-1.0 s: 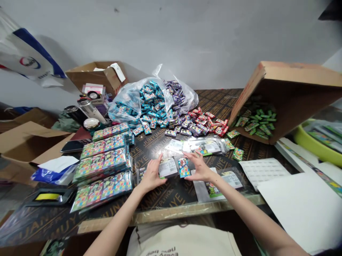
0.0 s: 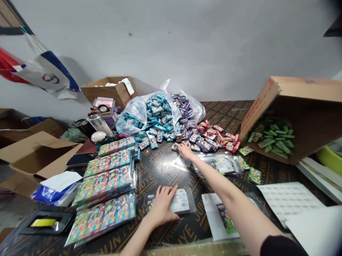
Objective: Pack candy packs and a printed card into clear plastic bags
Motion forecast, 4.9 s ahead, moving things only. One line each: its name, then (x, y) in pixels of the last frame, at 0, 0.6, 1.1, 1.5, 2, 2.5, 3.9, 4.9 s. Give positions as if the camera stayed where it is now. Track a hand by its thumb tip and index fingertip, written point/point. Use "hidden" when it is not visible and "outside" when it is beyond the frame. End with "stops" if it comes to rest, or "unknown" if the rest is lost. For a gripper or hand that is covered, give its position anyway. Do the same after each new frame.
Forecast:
clear plastic bag with printed card: (171, 203) (160, 204) (175, 204) (173, 202) (172, 201) (172, 203) (173, 208) (172, 211)
purple candy pack: (177, 148) (190, 196) (196, 201) hidden hidden hidden hidden hidden
red candy pack: hidden hidden hidden hidden (227, 141) (224, 139) (200, 208) hidden
green candy pack: (255, 176) (255, 176) (255, 176) (255, 176) (255, 176) (255, 176) (255, 176) (225, 176)
left hand: (177, 217)/(178, 186) (187, 190)/(188, 190) (181, 216)/(180, 184) (180, 208)/(178, 180) (175, 211)/(178, 189) (183, 204)/(182, 184) (180, 223)/(178, 186) (196, 209)/(190, 186)
right hand: (180, 150)/(176, 142) (197, 209)/(190, 181) (199, 218)/(196, 186) (208, 173)/(210, 160) (223, 144)/(227, 139) (224, 150)/(224, 144) (204, 223)/(199, 188) (238, 186)/(226, 173)

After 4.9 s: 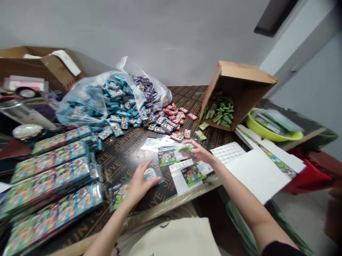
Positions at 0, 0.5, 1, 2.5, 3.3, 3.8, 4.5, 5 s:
clear plastic bag with printed card: (136, 186) (124, 195) (141, 186) (149, 188) (153, 186) (149, 188) (149, 186) (129, 179)
green candy pack: (185, 148) (158, 176) (162, 177) hidden hidden hidden hidden hidden
left hand: (158, 178)/(153, 162) (153, 175)/(155, 178) (150, 197)/(144, 166) (144, 168)/(143, 167) (147, 171)/(155, 168) (147, 172)/(146, 175) (145, 173)/(148, 166) (138, 200)/(150, 179)
right hand: (191, 152)/(184, 145) (161, 187)/(157, 164) (164, 192)/(157, 162) (152, 164)/(154, 163) (187, 162)/(187, 162) (180, 153)/(181, 155) (154, 158)/(153, 151) (190, 162)/(189, 163)

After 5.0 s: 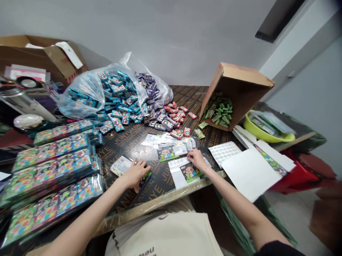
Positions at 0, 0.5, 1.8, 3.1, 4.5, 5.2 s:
clear plastic bag with printed card: (130, 171) (150, 175) (147, 180) (145, 184) (143, 183) (54, 211)
left hand: (139, 191)/(151, 172) (148, 161)/(149, 155) (142, 161)/(142, 165) (140, 173)/(142, 171) (142, 170)/(138, 169) (84, 205)/(90, 189)
right hand: (189, 158)/(188, 159) (189, 158)/(189, 158) (175, 156)/(175, 154) (155, 171)/(153, 163) (140, 169)/(137, 153) (172, 150)/(174, 145)

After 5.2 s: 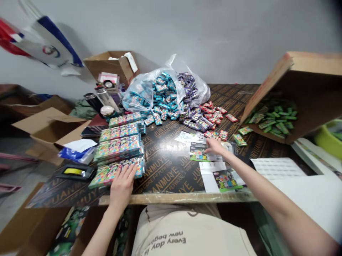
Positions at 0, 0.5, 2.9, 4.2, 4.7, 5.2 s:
clear plastic bag with printed card: (206, 153) (170, 160) hidden (173, 155) (189, 171) (184, 173)
left hand: (134, 177)/(138, 166) (161, 156)/(175, 150) unknown
right hand: (205, 151)/(207, 146) (176, 158)/(181, 154) unknown

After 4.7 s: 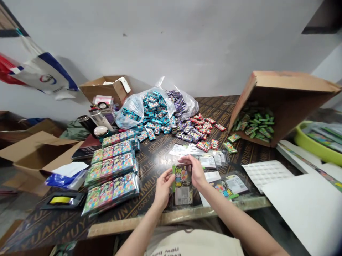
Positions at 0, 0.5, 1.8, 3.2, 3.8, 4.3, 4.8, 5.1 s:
clear plastic bag with printed card: (182, 185) (178, 186) (180, 188) (161, 175) (166, 174) (170, 174) (167, 184) (163, 182)
blue candy pack: hidden hidden hidden (185, 158) (192, 165) (186, 163) hidden hidden
purple candy pack: hidden hidden hidden hidden hidden hidden (193, 136) (179, 164)
left hand: (175, 175)/(177, 170) (172, 169)/(174, 164) (173, 175)/(174, 176) (173, 179)/(170, 160) (179, 182)/(178, 160) (180, 180)/(178, 161) (180, 192)/(178, 172) (175, 161)/(179, 163)
right hand: (191, 155)/(183, 159) (186, 162)/(182, 162) (188, 190)/(186, 173) (186, 169)/(183, 148) (198, 174)/(188, 154) (191, 174)/(190, 152) (194, 136)/(196, 132) (181, 172)/(180, 157)

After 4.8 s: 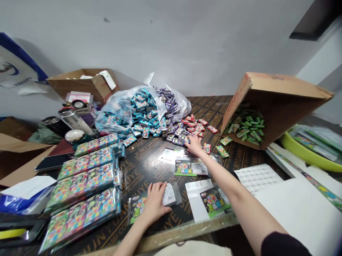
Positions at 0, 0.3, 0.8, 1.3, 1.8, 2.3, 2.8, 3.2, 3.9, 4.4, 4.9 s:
clear plastic bag with printed card: (154, 201) (149, 201) (153, 201) (156, 198) (158, 194) (151, 202) (144, 209) (153, 199) (161, 194) (155, 197) (146, 208)
purple candy pack: (184, 141) (168, 177) (181, 183) (180, 187) (177, 183) hidden hidden hidden hidden hidden hidden
red candy pack: (196, 151) (196, 151) (196, 151) (196, 151) (196, 151) (188, 152) (175, 186) (179, 185) (179, 183) hidden hidden
green candy pack: (222, 151) (222, 151) (222, 151) (222, 151) (222, 151) (222, 151) (222, 151) (222, 151) (222, 151) (223, 149) (174, 189)
left hand: (170, 209)/(168, 184) (164, 174)/(169, 175) (169, 209)/(166, 179) (166, 206)/(159, 174) (169, 200)/(158, 171) (168, 196)/(161, 178) (175, 190)/(177, 192) (164, 207)/(160, 178) (170, 203)/(162, 173) (166, 203)/(164, 180) (178, 195)/(177, 196)
right hand: (185, 141)/(188, 136) (170, 187)/(170, 168) (184, 196)/(180, 175) (184, 202)/(181, 175) (180, 199)/(182, 167) (191, 159)/(190, 146) (179, 199)/(176, 173) (181, 200)/(177, 176) (183, 195)/(183, 164) (224, 152)/(231, 144) (185, 199)/(177, 175)

